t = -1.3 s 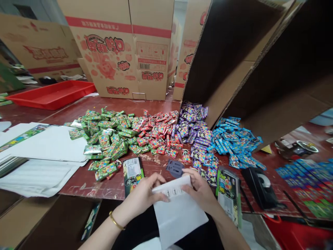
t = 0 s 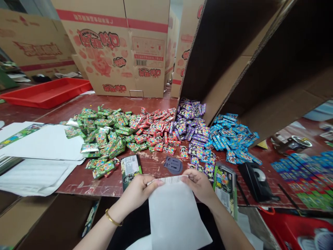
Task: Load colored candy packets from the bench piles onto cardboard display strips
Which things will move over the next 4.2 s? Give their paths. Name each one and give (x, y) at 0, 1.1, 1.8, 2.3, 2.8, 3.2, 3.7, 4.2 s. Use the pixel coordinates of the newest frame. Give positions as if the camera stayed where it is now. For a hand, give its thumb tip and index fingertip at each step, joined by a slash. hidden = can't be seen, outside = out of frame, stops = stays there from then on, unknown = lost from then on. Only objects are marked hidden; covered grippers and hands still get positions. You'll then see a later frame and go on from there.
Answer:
white paper sheet: (176, 214) (166, 206) (166, 204) (170, 196) (173, 188) (176, 183) (173, 209) (165, 216)
left hand: (163, 181)/(151, 194) (158, 171)/(155, 178) (160, 173)/(156, 180) unknown
right hand: (182, 177)/(182, 180) (185, 177)/(183, 177) (188, 168)/(191, 153) (150, 194)/(155, 172) (150, 195)/(150, 187) (149, 197)/(150, 199) (178, 175)/(179, 170) (180, 180)/(180, 186)

